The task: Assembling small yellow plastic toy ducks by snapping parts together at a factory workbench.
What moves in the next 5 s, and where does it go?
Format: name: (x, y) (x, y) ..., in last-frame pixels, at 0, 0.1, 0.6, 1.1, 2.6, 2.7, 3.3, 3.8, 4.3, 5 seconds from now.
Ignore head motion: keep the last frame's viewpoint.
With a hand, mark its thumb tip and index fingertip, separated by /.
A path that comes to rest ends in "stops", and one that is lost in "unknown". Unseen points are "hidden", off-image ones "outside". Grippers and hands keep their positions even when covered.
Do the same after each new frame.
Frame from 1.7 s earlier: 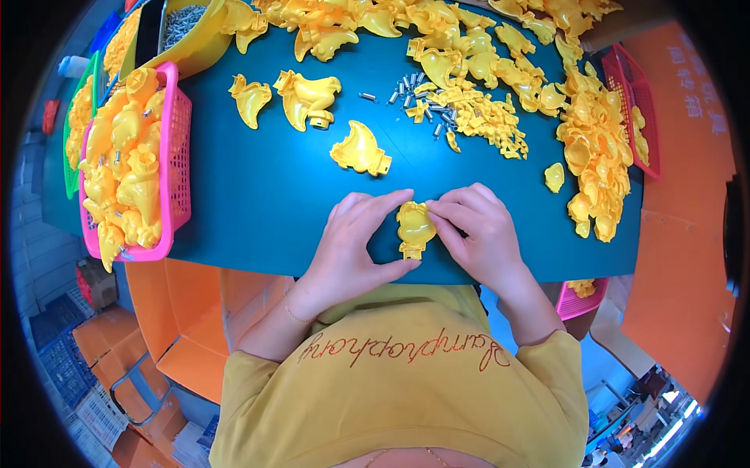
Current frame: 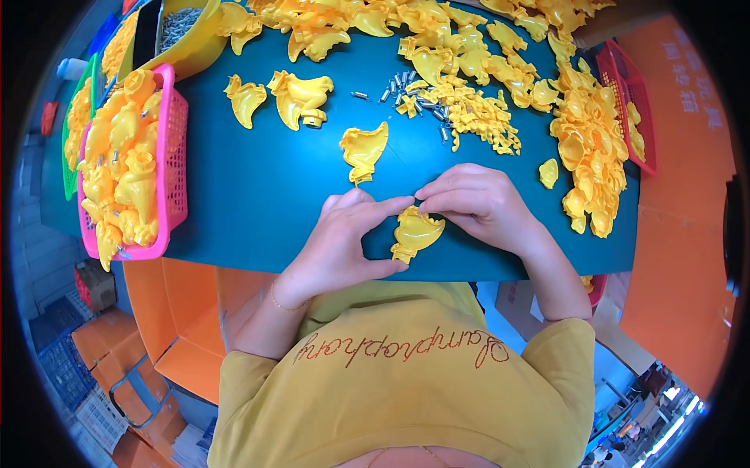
small yellow domed piece: (548, 173) (548, 173) (548, 173) (548, 173) (553, 182) (551, 182) (503, 202) (411, 221) (406, 222) (403, 223)
small metal pin: hidden hidden (418, 203) (413, 200) (404, 188) (404, 190) (403, 188) hidden hidden hidden
left hand: (397, 271)/(410, 203) (399, 269)/(412, 196) (403, 270)/(410, 183) (402, 266)/(419, 209) (408, 258)/(413, 197) (407, 258)/(410, 198) (404, 258)/(410, 198) (414, 254)/(412, 194) (413, 253)/(413, 195) (403, 254)/(406, 194)
right hand: (437, 214)/(424, 209) (436, 210)/(423, 206) (424, 221)/(419, 194) (456, 166)/(454, 153) (532, 179)/(543, 196) (529, 177)/(543, 196) (505, 215)/(515, 185) (416, 241)/(416, 209) (408, 245)/(411, 211) (405, 244)/(404, 210)

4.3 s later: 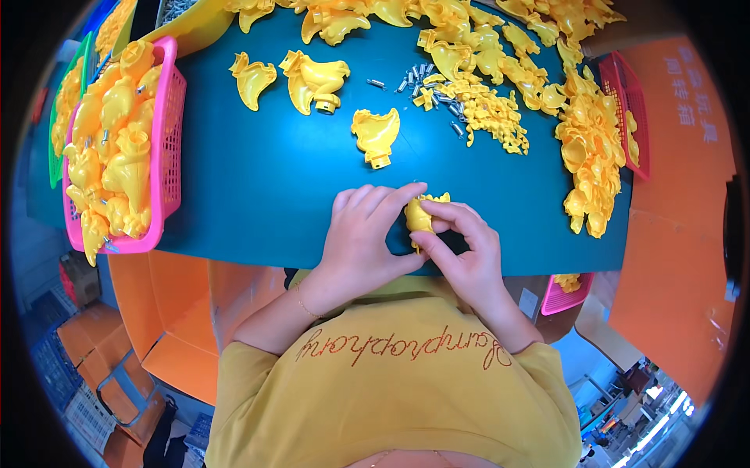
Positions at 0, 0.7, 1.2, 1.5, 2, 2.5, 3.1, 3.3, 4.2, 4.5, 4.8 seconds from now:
yellow toy body half-shell: (424, 219) (416, 217) (421, 220) (419, 220) (418, 219) (419, 226) (417, 220) (424, 221) (429, 232) (431, 234) (393, 226)
yellow toy body half-shell: (527, 80) (527, 80) (539, 99) (530, 180) (509, 217) (431, 225) (426, 220) (434, 222) (437, 228) (440, 230) (399, 223)
left hand: (420, 248)/(425, 189) (409, 248)/(418, 187) (414, 251)/(425, 189) (411, 253)/(421, 191) (409, 251)/(414, 185) (411, 253)/(425, 188) (419, 250)/(423, 185) (428, 255)/(426, 184) (427, 258)/(432, 215) (426, 254)/(432, 224) (387, 255)/(381, 221)
right hand: (416, 239)/(422, 204) (414, 238)/(416, 204) (530, 110)/(537, 95) (547, 191)/(536, 192) (494, 251)/(506, 204) (424, 266)/(433, 211) (427, 261)/(431, 203) (418, 247)/(437, 193) (439, 244)/(439, 217) (441, 245)/(439, 233) (448, 239)/(447, 206)

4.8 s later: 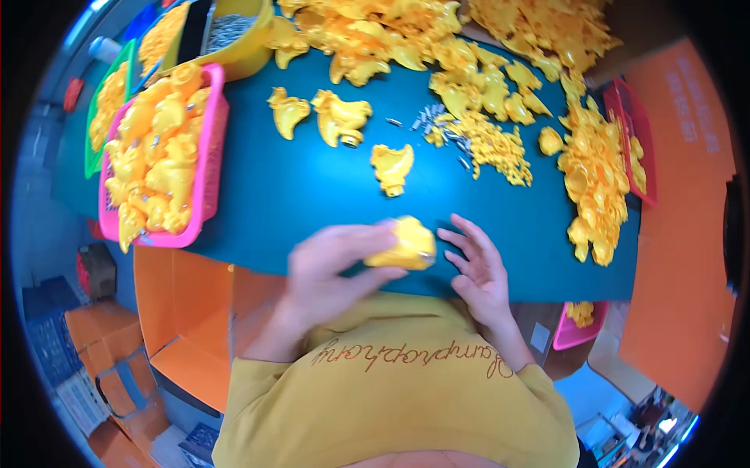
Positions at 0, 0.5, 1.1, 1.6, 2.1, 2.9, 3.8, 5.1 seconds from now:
yellow toy body half-shell: (391, 167) (391, 167) (393, 165) (433, 245) (431, 250) (432, 249) (432, 254) (428, 256)
left hand: (396, 272)/(391, 240) (130, 182)/(115, 164) (395, 214)/(399, 188) (427, 282)/(437, 248) (428, 282)/(426, 223) (430, 280)/(425, 226) (418, 282)/(425, 233) (418, 288)/(431, 231)
right hand: (454, 262)/(454, 232) (446, 258)/(442, 240) (466, 249)/(464, 240) (519, 187)/(521, 181) (445, 244)/(448, 234) (458, 252)/(446, 234) (449, 238)/(443, 227) (427, 248)/(428, 220)

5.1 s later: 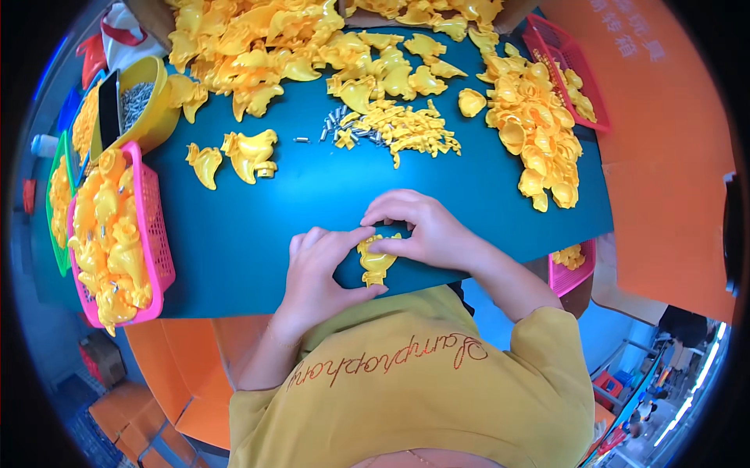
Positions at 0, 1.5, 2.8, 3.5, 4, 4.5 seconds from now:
yellow toy body half-shell: (376, 259) (380, 253) (382, 252) (380, 252) (389, 268) (389, 264)
small metal pin: hidden (362, 224) (367, 223) (366, 225) (372, 230) (378, 235)
small yellow domed piece: hidden (376, 249) (374, 252) (370, 253) (382, 269) (381, 264)
yellow toy body half-shell: (354, 92) (354, 92) (354, 92) (383, 130) (344, 196) (347, 197)
left hand: (379, 291)/(371, 234) (387, 276)/(370, 232) (386, 280)/(371, 230) (387, 283)/(370, 233) (390, 297)/(384, 247) (394, 295)/(385, 244)
right hand: (372, 251)/(365, 223) (385, 272)/(377, 237) (397, 219)/(398, 216) (398, 133)/(399, 93) (360, 224)/(331, 211) (406, 101)/(395, 71)

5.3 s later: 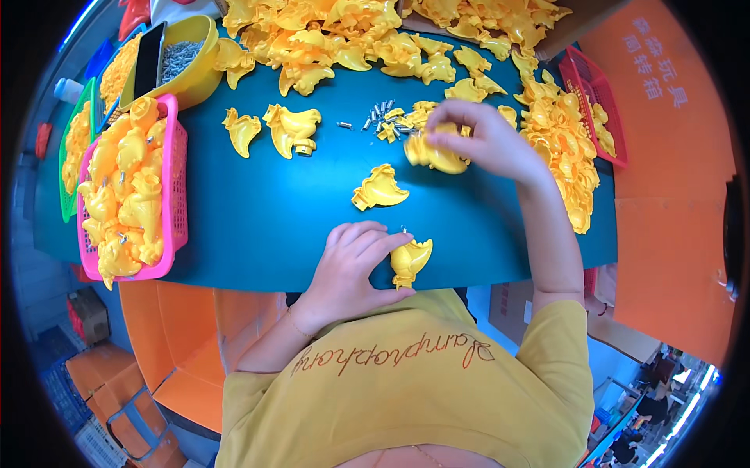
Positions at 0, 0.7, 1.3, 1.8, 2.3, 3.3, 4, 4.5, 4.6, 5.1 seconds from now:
small metal pin: (404, 230) (404, 234) (412, 243) (399, 229) hidden hidden hidden (380, 268) (379, 267) (439, 269)
yellow toy body half-shell: (380, 188) (385, 203) stops
yellow toy body half-shell: (435, 150) (339, 194) stops
yellow toy body half-shell: (465, 91) (465, 91) (475, 68) (499, 235) (452, 260) (414, 260) (422, 261) (421, 268) (419, 266) (417, 261)
left hand: (407, 290)/(412, 239) (409, 297)/(413, 245) (411, 302)/(417, 252) (405, 290)/(406, 237) (405, 286)/(409, 229) (405, 286)/(412, 228) (401, 281)/(407, 228) (411, 301)/(408, 249) (408, 299)/(406, 249) (406, 282)/(410, 254)
right hand: (430, 142)/(431, 132) (373, 200)/(357, 175) (481, 87)/(481, 75) (482, 253)/(496, 264) (444, 290)/(459, 241) (419, 294)/(417, 243) (435, 289)/(432, 236) (419, 294)/(433, 249) (422, 295)/(433, 249) (417, 278)/(418, 251)

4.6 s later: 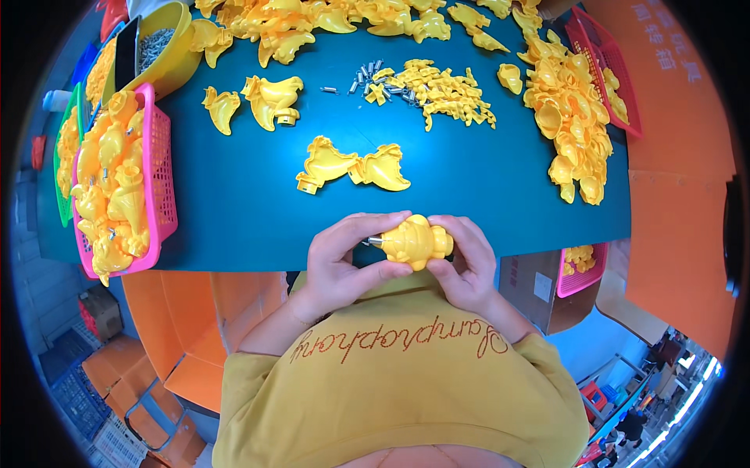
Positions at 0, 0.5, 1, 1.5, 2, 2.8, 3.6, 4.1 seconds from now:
yellow toy body half-shell: (415, 243) (414, 238) (417, 233) (242, 304) hidden hidden hidden hidden
small metal pin: (373, 241) (440, 241) (444, 241) (260, 294) hidden hidden hidden hidden
yellow toy body half-shell: (416, 239) (415, 232) (419, 227) (243, 301) hidden hidden hidden hidden
pink basket of yellow toys: (123, 183) (123, 183) (123, 183) (123, 183) (122, 195) (158, 159) (205, 339) (236, 250)
left hand: (406, 276)/(400, 220) (404, 256)/(406, 225) (411, 252)/(410, 227) (236, 301)/(240, 289) (80, 268)/(67, 262) (93, 236)/(100, 222) (193, 400)/(193, 390) (236, 290)/(232, 288)
right hand: (421, 270)/(431, 219) (417, 251)/(416, 222) (424, 244)/(419, 230) (435, 202)/(429, 190) (420, 201)/(417, 197) (389, 214)/(383, 209) (290, 247)/(280, 251) (302, 229)/(298, 227)

